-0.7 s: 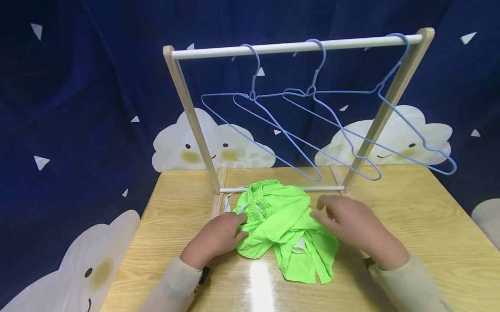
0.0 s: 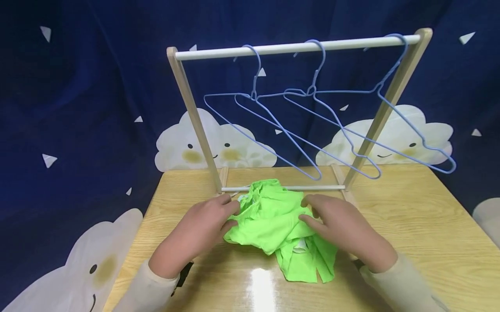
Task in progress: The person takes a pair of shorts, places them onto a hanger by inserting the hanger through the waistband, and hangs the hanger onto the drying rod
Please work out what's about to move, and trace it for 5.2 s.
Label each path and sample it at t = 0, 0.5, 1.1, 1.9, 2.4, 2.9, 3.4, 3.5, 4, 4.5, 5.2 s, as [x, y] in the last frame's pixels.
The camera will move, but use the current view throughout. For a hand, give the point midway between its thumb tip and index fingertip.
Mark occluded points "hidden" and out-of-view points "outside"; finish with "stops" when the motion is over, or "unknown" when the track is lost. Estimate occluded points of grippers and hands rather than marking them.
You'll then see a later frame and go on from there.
neon green shorts: [278, 224] [273, 255] [270, 267] [263, 243] [269, 242] [272, 239] [269, 243] [269, 247] [265, 249] [268, 250] [269, 252]
left hand: [238, 221] [236, 228] [227, 231] [186, 197] [188, 196] [194, 194] [206, 186] [209, 184] [228, 189] [235, 191] [235, 190]
right hand: [303, 214] [262, 220] [270, 226] [313, 211] [331, 203] [339, 199] [335, 224] [331, 231] [311, 261] [318, 221] [288, 145]

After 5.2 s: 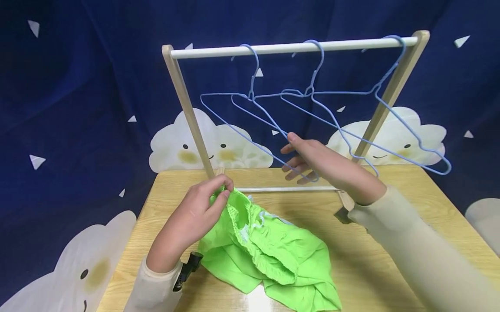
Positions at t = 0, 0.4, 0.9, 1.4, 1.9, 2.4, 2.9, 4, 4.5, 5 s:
neon green shorts: [266, 255] [266, 254] [266, 255] [265, 252] [261, 245] [261, 243] [262, 244] [263, 249] stops
blue wire hanger: [255, 108] [254, 109] [262, 94] [286, 135] [306, 185] [312, 207] [310, 205] [301, 198] [277, 200] [268, 197]
left hand: [232, 192] [229, 191] [229, 190] [227, 188] [221, 184] [216, 180] [223, 183] [240, 194] [247, 198] [238, 194]
right hand: [286, 146] [282, 151] [292, 144] [322, 181] [345, 223] [358, 241] [352, 238] [351, 225] [330, 226] [327, 212]

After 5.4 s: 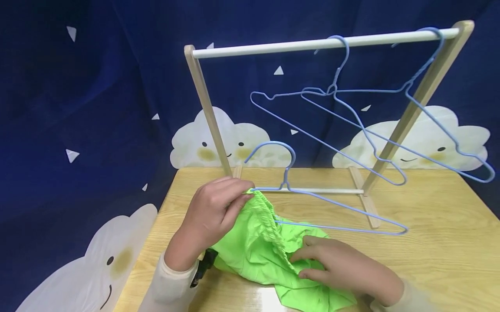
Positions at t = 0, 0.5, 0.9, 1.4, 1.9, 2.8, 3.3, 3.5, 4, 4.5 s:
neon green shorts: [273, 253] [275, 251] [283, 245] [287, 243] [291, 252] [299, 246] [300, 247] [300, 248] [301, 243] [301, 237]
blue wire hanger: [284, 197] [275, 193] [271, 187] [271, 191] [281, 193] [313, 185] [316, 184] [318, 184] [307, 177] [294, 169]
left hand: [256, 193] [246, 190] [240, 190] [240, 191] [251, 192] [247, 194] [247, 196] [246, 197] [237, 189] [230, 178]
right hand: [296, 269] [327, 256] [373, 231] [382, 210] [346, 201] [353, 191] [355, 191] [357, 191] [365, 191] [376, 191]

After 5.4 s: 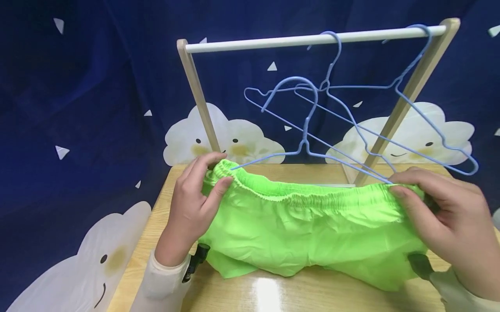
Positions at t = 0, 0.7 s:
left hand: [230, 164] [211, 152]

